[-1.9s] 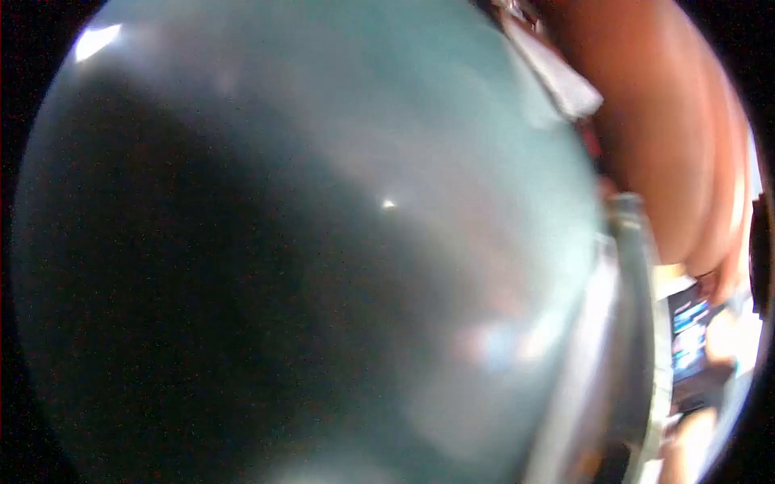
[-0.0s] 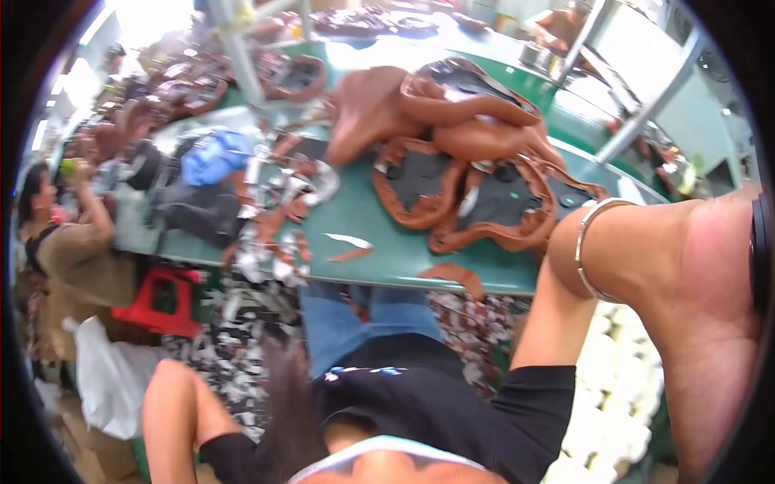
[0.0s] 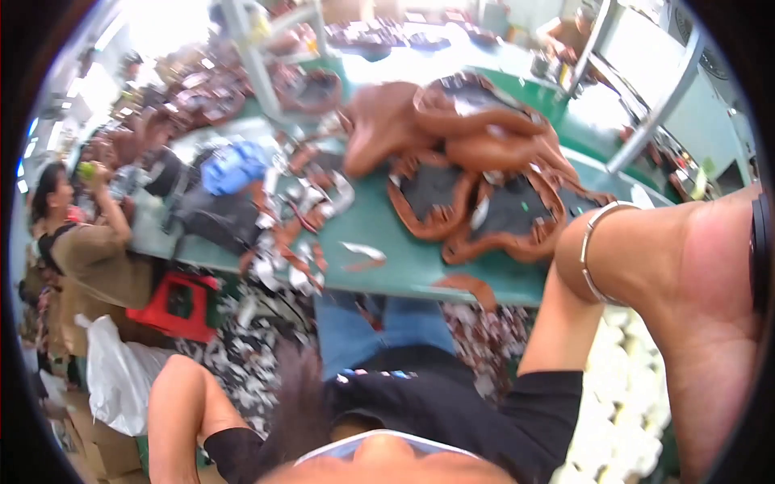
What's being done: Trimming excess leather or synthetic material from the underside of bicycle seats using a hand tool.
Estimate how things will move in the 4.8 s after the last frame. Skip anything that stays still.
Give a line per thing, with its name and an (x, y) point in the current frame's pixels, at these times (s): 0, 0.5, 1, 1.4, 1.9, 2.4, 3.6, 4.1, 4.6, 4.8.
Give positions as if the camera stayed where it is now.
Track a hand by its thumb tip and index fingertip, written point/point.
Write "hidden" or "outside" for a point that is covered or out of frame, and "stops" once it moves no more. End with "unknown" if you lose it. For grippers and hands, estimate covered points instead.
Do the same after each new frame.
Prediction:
brown bicycle saddle: (430, 194) (430, 194) (430, 194) (407, 212) (370, 231) (351, 219) (329, 287) (338, 265) (323, 270) (323, 268)
brown bicycle saddle: (478, 106) (478, 106) (478, 106) (478, 106) (478, 106) (478, 106) (478, 106) (478, 106) (396, 222) (434, 176)

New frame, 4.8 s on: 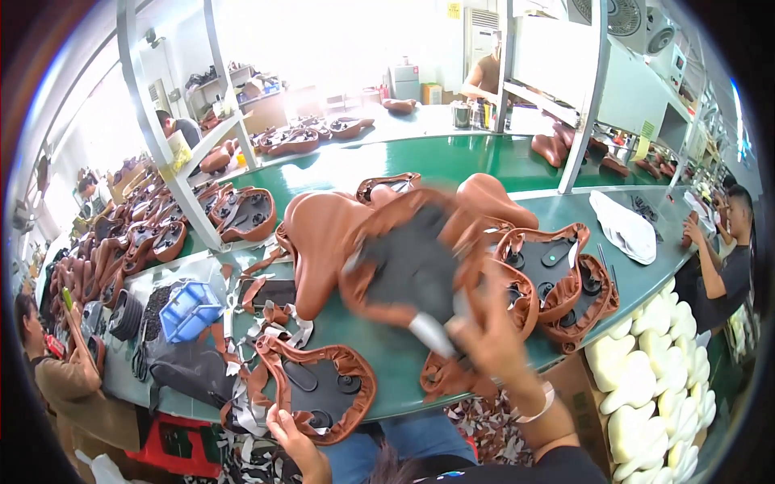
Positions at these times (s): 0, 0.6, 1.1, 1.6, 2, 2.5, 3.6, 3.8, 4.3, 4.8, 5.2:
brown bicycle saddle: (317, 387) (331, 389) (321, 376) (317, 389) (325, 391) (318, 396) (322, 400) (327, 400) (339, 391) (331, 390) (326, 390)
brown bicycle saddle: (414, 266) (497, 212) stops
brown bicycle saddle: (390, 186) (390, 186) (374, 197) (521, 189) hidden hidden (539, 228) stops
brown bicycle saddle: (509, 309) (509, 309) (509, 309) (509, 309) (509, 309) (509, 309) (491, 316) (550, 311) (524, 284) stops
red utility knife: hidden (371, 286) (371, 286) (371, 286) (371, 286) (376, 275) (480, 371) (611, 359) (570, 241) (370, 353) (380, 354)
left hand: (282, 411)/(279, 403) (285, 370)/(281, 373) (283, 328)/(285, 334) (290, 338)/(296, 346) (275, 372)/(273, 373) (279, 380)/(275, 374) (325, 367)/(316, 375) (326, 367)/(318, 375) (339, 362)/(333, 369) (347, 371)/(342, 386) (336, 373)/(329, 391)
right hand: (460, 317)/(492, 252) (484, 174)/(489, 170) (417, 177)/(417, 180) (551, 176)/(553, 179) (458, 238)/(444, 238) (376, 296)/(377, 272) (478, 383)/(486, 366) (584, 378)/(586, 365) (552, 255)/(565, 234) (400, 371)/(366, 346) (414, 376)/(375, 353)

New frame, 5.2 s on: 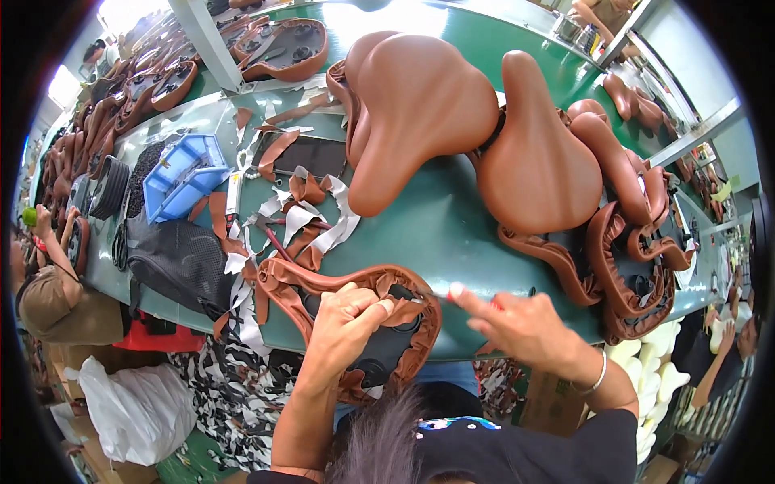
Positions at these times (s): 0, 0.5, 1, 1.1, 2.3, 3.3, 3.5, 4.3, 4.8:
brown bicycle saddle: (373, 332) (368, 324) (357, 308) (357, 308) (361, 295) (402, 352) (402, 352) (407, 339) outside
red utility knife: (466, 300) (469, 315) (438, 300) (437, 308) (450, 252) (483, 311) (495, 336) (510, 324) (538, 302)
left hand: (387, 302)/(371, 323) (366, 303)/(351, 325) (317, 205)/(327, 230) (260, 210)/(275, 225) (416, 275)/(415, 258) (274, 276)/(298, 308) (354, 294)/(335, 291) (362, 280)/(352, 271) (396, 228)/(402, 185)
right hand: (482, 326)/(450, 287) (483, 340)/(450, 305) (444, 327)/(443, 282) (448, 336)/(449, 290) (436, 281)/(448, 240) (495, 331)/(463, 303) (499, 357)/(482, 322) (497, 340)/(515, 310) (510, 313)/(528, 292)

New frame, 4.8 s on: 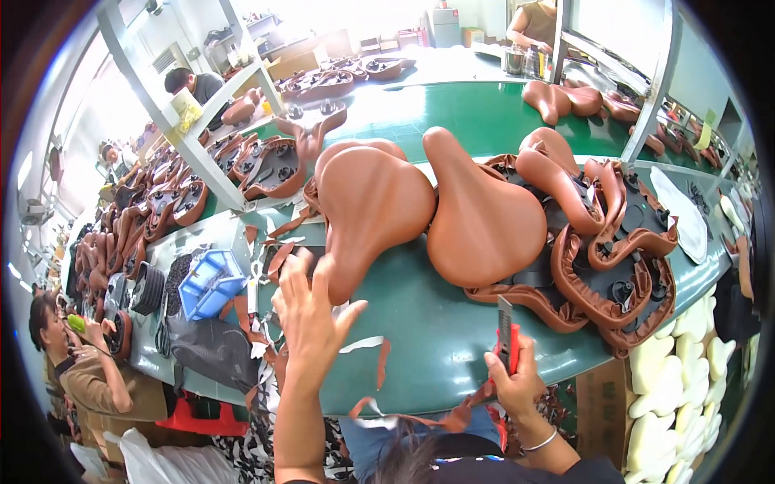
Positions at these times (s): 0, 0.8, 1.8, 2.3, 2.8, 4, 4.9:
brown bicycle saddle: (312, 131) (282, 125) stops
brown bicycle saddle: (373, 206) (381, 369) (378, 379) (386, 381) (388, 365) (386, 345) (387, 399)
red utility knife: (509, 342) (452, 351) (419, 333) (444, 339) (458, 338) (444, 324) (471, 376)
left hand: (361, 310)/(356, 277) (324, 354)/(337, 346) (336, 363)/(332, 362) (419, 339)/(416, 325) (403, 321)/(405, 315) (381, 320)/(375, 313) (362, 379)/(346, 359)
right hand: (486, 359)/(503, 336) (449, 367)/(453, 340) (426, 356)/(432, 311) (436, 371)/(440, 327) (465, 359)/(455, 324) (460, 343)/(447, 313) (483, 393)/(459, 366)

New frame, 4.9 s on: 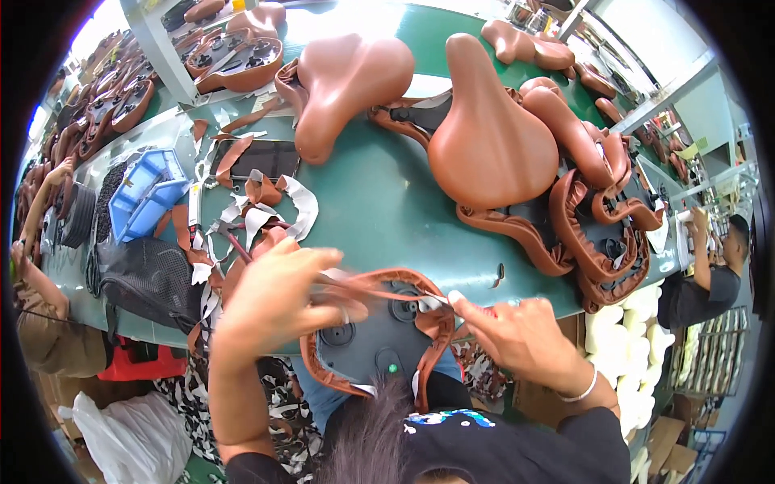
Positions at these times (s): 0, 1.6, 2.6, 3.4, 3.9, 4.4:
brown bicycle saddle: (378, 333) outside outside stops
brown bicycle saddle: (509, 40) (527, 29) (376, 57) (350, 276) (348, 311) (358, 320)
red utility knife: (472, 309) (524, 46) (496, 29) (457, 269) (457, 270) (433, 265)
left hand: (349, 306)/(325, 279) (411, 213)/(400, 220) (384, 129)/(313, 60) (337, 220)/(334, 228) (299, 274)/(302, 270) (401, 280)/(388, 263)
right hand: (483, 329)/(461, 296) (468, 38)/(476, 43) (501, 21)/(427, 22) (473, 303)/(444, 263) (441, 304)/(447, 260) (437, 300)/(441, 239)

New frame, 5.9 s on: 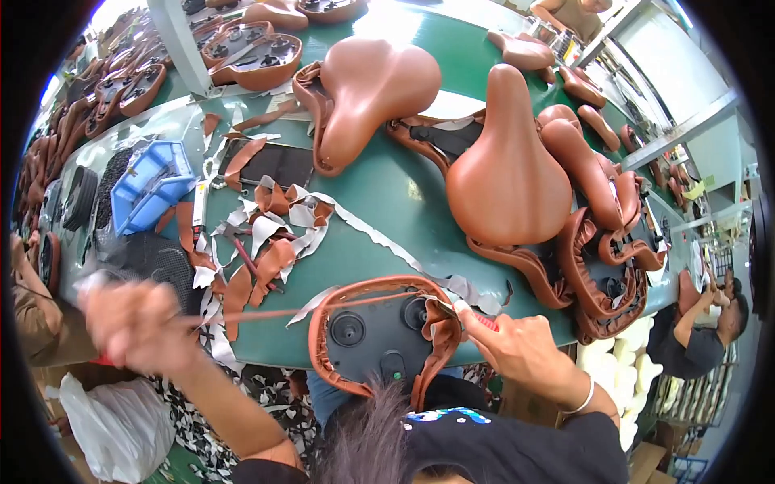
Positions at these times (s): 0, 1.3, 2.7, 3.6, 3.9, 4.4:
brown bicycle saddle: (385, 339) (388, 300) (377, 271) (362, 288) (305, 119) (342, 40)
red utility knife: (475, 317) (467, 266) (494, 291) (434, 281) (609, 21) (503, 44)
left hand: (136, 299)/(163, 311) (365, 340)/(337, 314) (405, 348)/(405, 333) (325, 243)/(315, 244) (227, 107)/(245, 117) (428, 253)/(423, 248)
right hand: (482, 335)/(463, 302) (479, 293)/(463, 255) (484, 313)/(495, 276) (453, 289)/(456, 251) (566, 19)/(569, 20) (488, 39)/(493, 36)

